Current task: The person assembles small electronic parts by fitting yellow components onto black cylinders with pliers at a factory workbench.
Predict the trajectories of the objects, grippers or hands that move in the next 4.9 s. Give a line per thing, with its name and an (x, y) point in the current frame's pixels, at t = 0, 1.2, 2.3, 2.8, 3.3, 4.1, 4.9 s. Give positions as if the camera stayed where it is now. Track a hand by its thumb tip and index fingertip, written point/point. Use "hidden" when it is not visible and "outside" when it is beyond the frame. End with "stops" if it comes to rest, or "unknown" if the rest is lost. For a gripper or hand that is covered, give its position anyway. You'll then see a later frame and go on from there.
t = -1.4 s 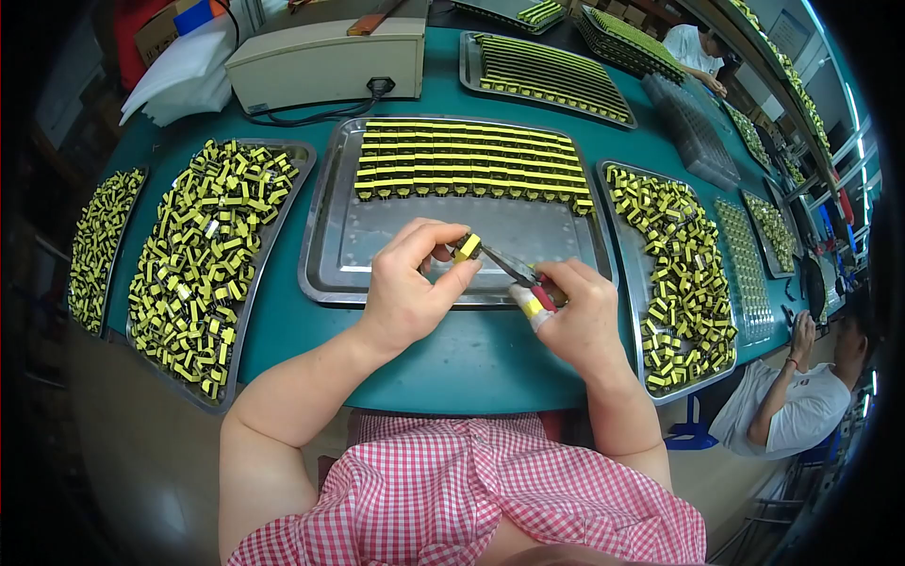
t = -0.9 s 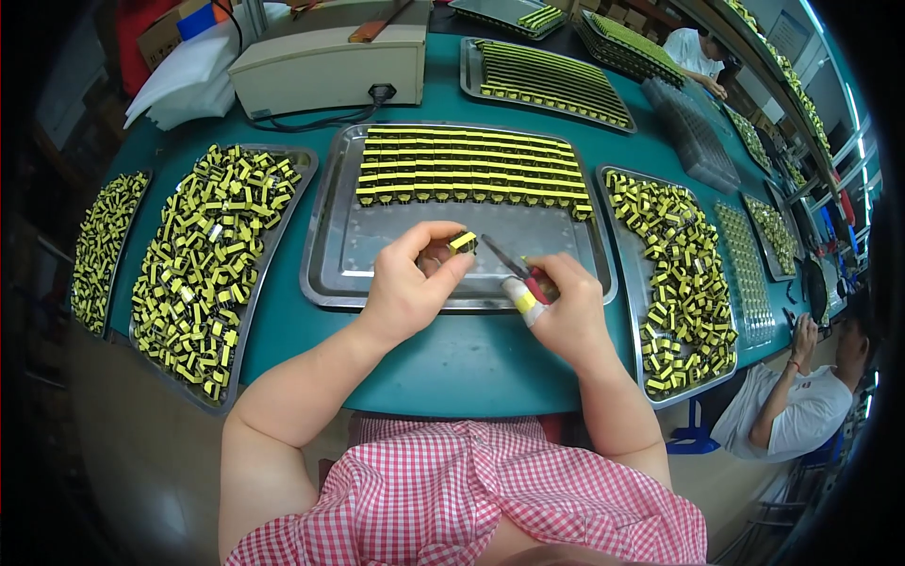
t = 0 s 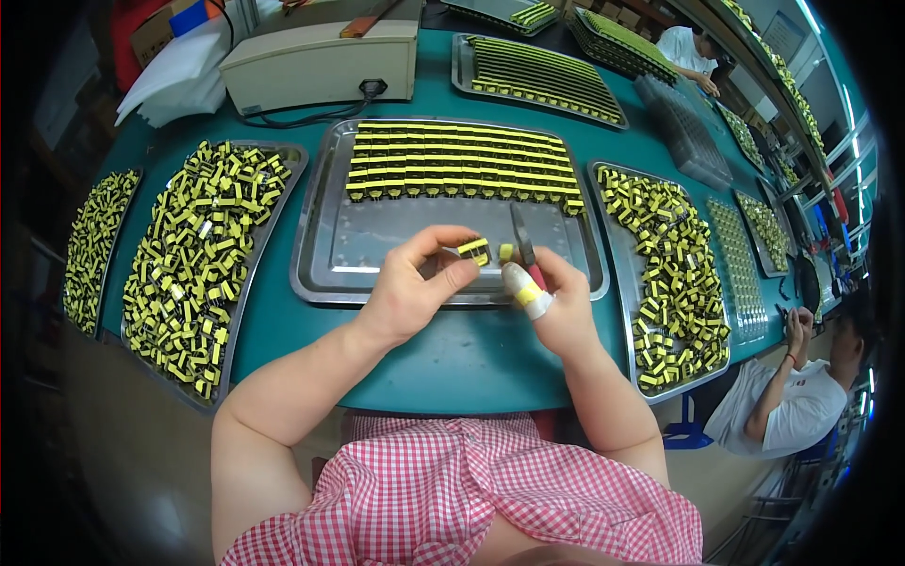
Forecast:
red-handled needle-nose pliers: (526, 253) (510, 272) (506, 267) (507, 270) (507, 272) (508, 280) (518, 254)
small yellow and black transformer: (475, 253) (454, 240) (452, 239) (452, 239) (452, 239) (453, 249) (476, 252)
left hand: (471, 270)/(471, 240) (461, 260)/(447, 230) (463, 254)/(446, 235) (460, 253)/(449, 234) (459, 255)/(446, 231) (459, 263)/(444, 238) (472, 262)/(474, 235)
right hand: (505, 273)/(506, 259) (508, 284)/(524, 260) (499, 282)/(518, 262) (502, 283)/(519, 263) (501, 283)/(520, 261) (503, 289)/(522, 270) (501, 271)/(482, 266)

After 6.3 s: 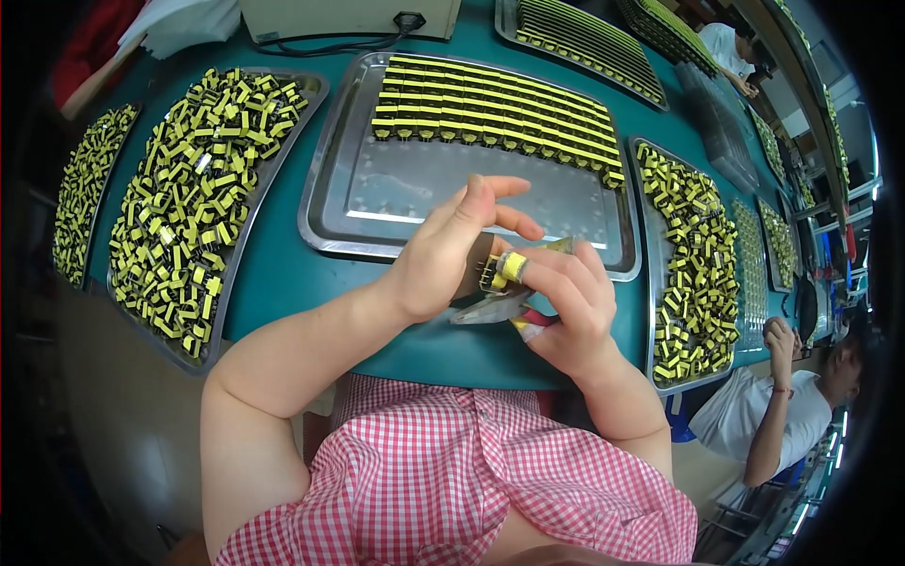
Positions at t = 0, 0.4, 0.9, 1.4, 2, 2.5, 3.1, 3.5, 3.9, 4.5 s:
red-handled needle-nose pliers: (509, 308) (488, 315) (492, 318) (493, 318) (487, 321) (477, 309) (595, 205) (570, 210) (527, 246) (549, 252)
small yellow and black transformer: (491, 273) (486, 284) (487, 284) (486, 283) (483, 286) (478, 281) (552, 213) (505, 203) (493, 188) (582, 178)
small flat brown plate: (474, 266) (473, 284) (472, 278) (470, 279) (472, 286) hidden hidden hidden hidden hidden
left hand: (469, 170)/(522, 188) (484, 187)/(528, 204) (474, 179)/(537, 206) (475, 181)/(540, 209) (481, 190)/(540, 212) (489, 201)/(520, 209) (517, 227)/(518, 199) (504, 218)/(502, 193) (486, 198)/(482, 174) (568, 179)/(571, 163)
right hand: (517, 295)/(518, 265) (512, 309)/(508, 271) (513, 306)/(512, 273) (514, 303)/(513, 273) (505, 313)/(505, 274) (501, 306)/(498, 272) (582, 216)/(554, 196) (553, 221)/(532, 200) (517, 267)/(550, 230) (537, 270)/(582, 238)

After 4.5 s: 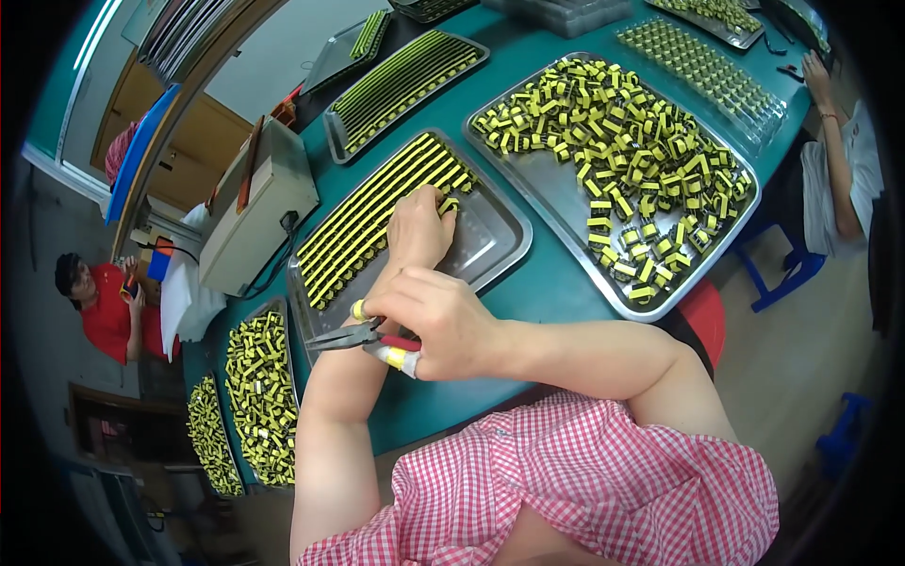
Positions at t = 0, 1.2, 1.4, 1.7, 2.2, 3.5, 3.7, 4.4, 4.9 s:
red-handled needle-nose pliers: (366, 335) (365, 313) (374, 281) (529, 216) (683, 257) (571, 121) (634, 197) (474, 255) (387, 244)
small yellow and black transformer: hidden hidden hidden hidden hidden hidden hidden (473, 279) (365, 317)
left hand: (448, 214)/(438, 202) (433, 249)/(423, 246) (404, 296)/(400, 294) (381, 324)/(379, 324) (399, 333)/(396, 327) (396, 325)/(396, 324) (402, 331)/(401, 329) (400, 327)/(421, 327) (341, 315)/(372, 299)
right hand: (385, 343)/(373, 311) (380, 329)/(372, 297) (396, 299)/(392, 272) (557, 240)/(548, 219) (695, 282)/(702, 253) (567, 145)/(582, 125) (638, 225)/(644, 199) (487, 292)/(457, 236) (389, 278)/(390, 255)

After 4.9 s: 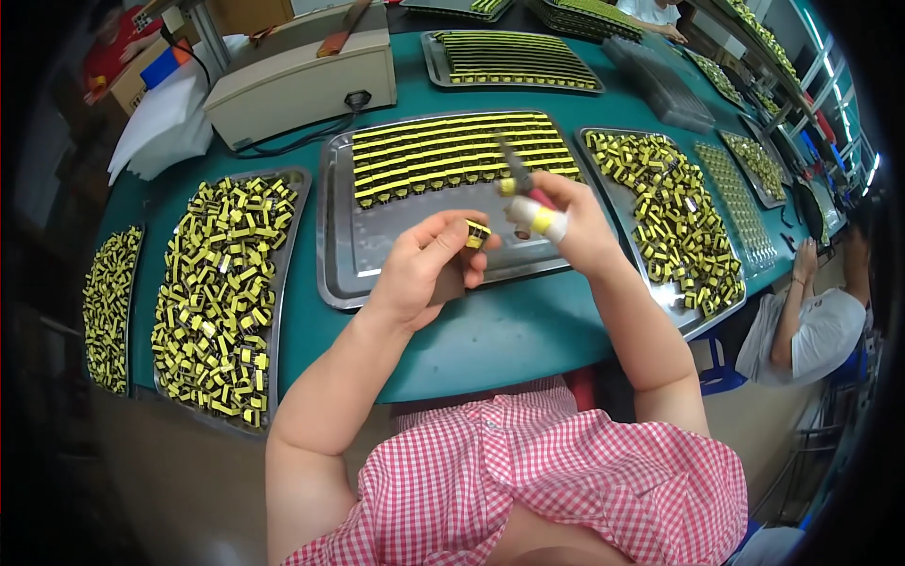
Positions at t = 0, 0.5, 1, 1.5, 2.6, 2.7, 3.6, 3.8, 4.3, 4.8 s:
red-handled needle-nose pliers: (522, 181) (526, 226) (520, 234) (520, 233) (523, 238) (523, 238) (511, 235) (509, 236) (511, 237) (519, 242)
small yellow and black transformer: (477, 235) (451, 214) (451, 214) (452, 217) (457, 221) (458, 222) (454, 217) (455, 219) (454, 217) (461, 226)
small flat brown plate: (447, 283) (435, 267) hidden hidden hidden hidden (439, 267) (439, 269) hidden hidden
left hand: (457, 219)/(487, 222) (447, 220)/(451, 199) (454, 226)/(449, 203) (461, 232)/(449, 205) (467, 236)/(456, 210) (468, 238)/(457, 213) (446, 219)/(455, 199) (448, 223)/(456, 202) (458, 230)/(455, 206) (469, 239)/(461, 213)
right hand: (510, 211)/(507, 191) (517, 238)/(533, 216) (523, 242)/(536, 214) (524, 242)/(538, 213) (528, 247)/(540, 222) (529, 247)/(541, 223) (512, 249)/(530, 224) (511, 249)/(529, 225) (514, 248)/(534, 227) (523, 256)/(539, 237)

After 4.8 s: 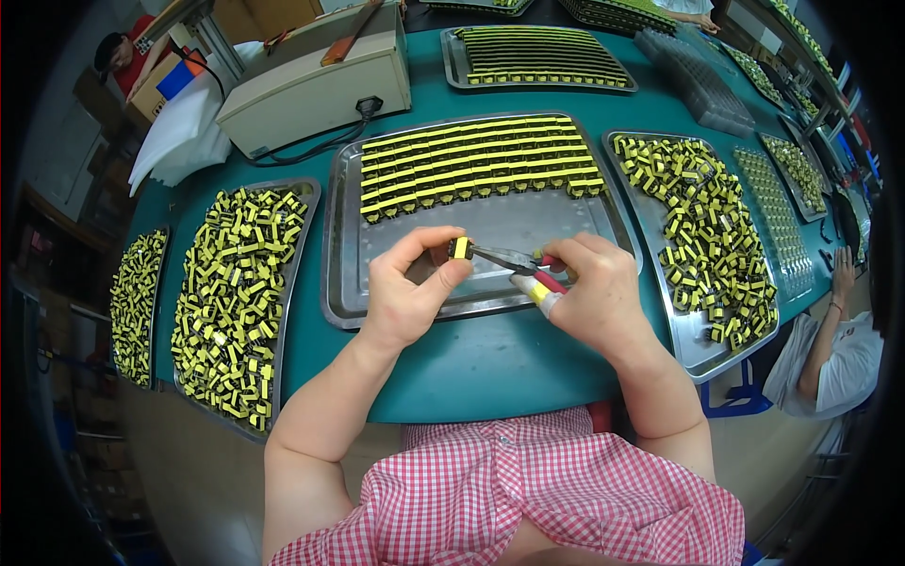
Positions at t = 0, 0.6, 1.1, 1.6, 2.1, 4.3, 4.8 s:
red-handled needle-nose pliers: (526, 266) (522, 257) (525, 260) (525, 258) (533, 240) (525, 258) (527, 261)
left hand: (469, 264)/(462, 235) (446, 244)/(464, 228) (445, 242)/(465, 230) (451, 247)/(466, 232) (460, 259)/(471, 233) stops
right hand: (530, 282)/(549, 262) (524, 271)/(548, 250) (525, 274)/(549, 254) (522, 274)/(547, 257) (513, 262)/(503, 258) (529, 272)/(546, 244) (532, 272)/(548, 247)

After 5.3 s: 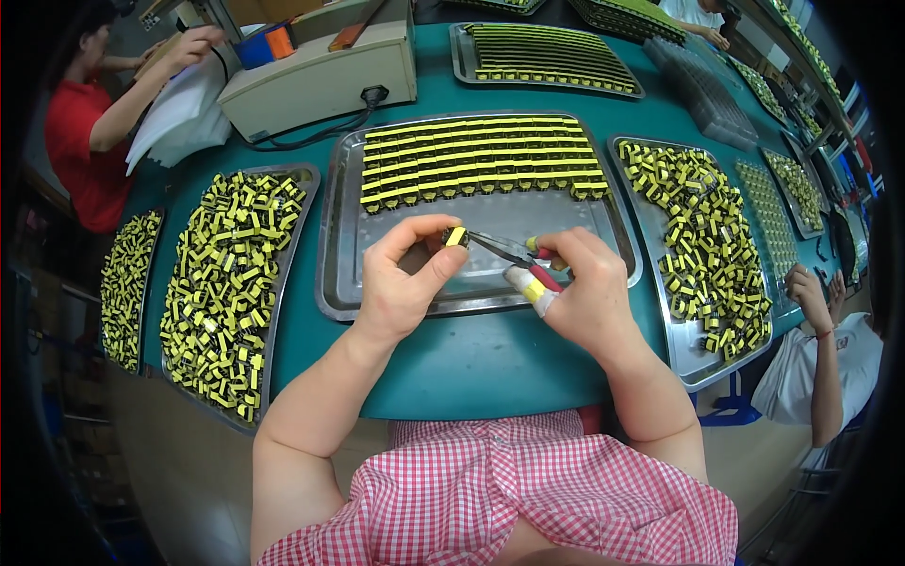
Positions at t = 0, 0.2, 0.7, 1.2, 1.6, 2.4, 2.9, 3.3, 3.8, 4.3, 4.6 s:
red-handled needle-nose pliers: (525, 259) (522, 260) (527, 262) (523, 260) (519, 257) (525, 260) (525, 260) (525, 263) (534, 245) (534, 242) (527, 251)
small yellow and black transformer: (455, 238) (454, 239) (459, 243) (460, 239) (461, 239) (463, 239) (462, 240) (462, 241) (470, 241) (490, 254) (465, 237)
left hand: (463, 255)/(457, 227) (462, 256)/(457, 228) (469, 258)/(461, 231) (465, 250)/(461, 226) (452, 242)/(464, 225) (465, 251)/(463, 223) (472, 256)/(465, 227) (475, 259)/(464, 230) (468, 247)/(469, 222) (483, 264)/(488, 232) (469, 253)/(466, 222)
right hand: (524, 272)/(543, 247) (522, 274)/(542, 248) (527, 274)/(549, 255) (515, 271)/(541, 256) (514, 272)/(539, 254) (520, 273)/(537, 246) (526, 273)/(543, 249) (526, 275)/(545, 257) (515, 263)/(530, 240) (512, 258)/(495, 264) (529, 264)/(544, 232)

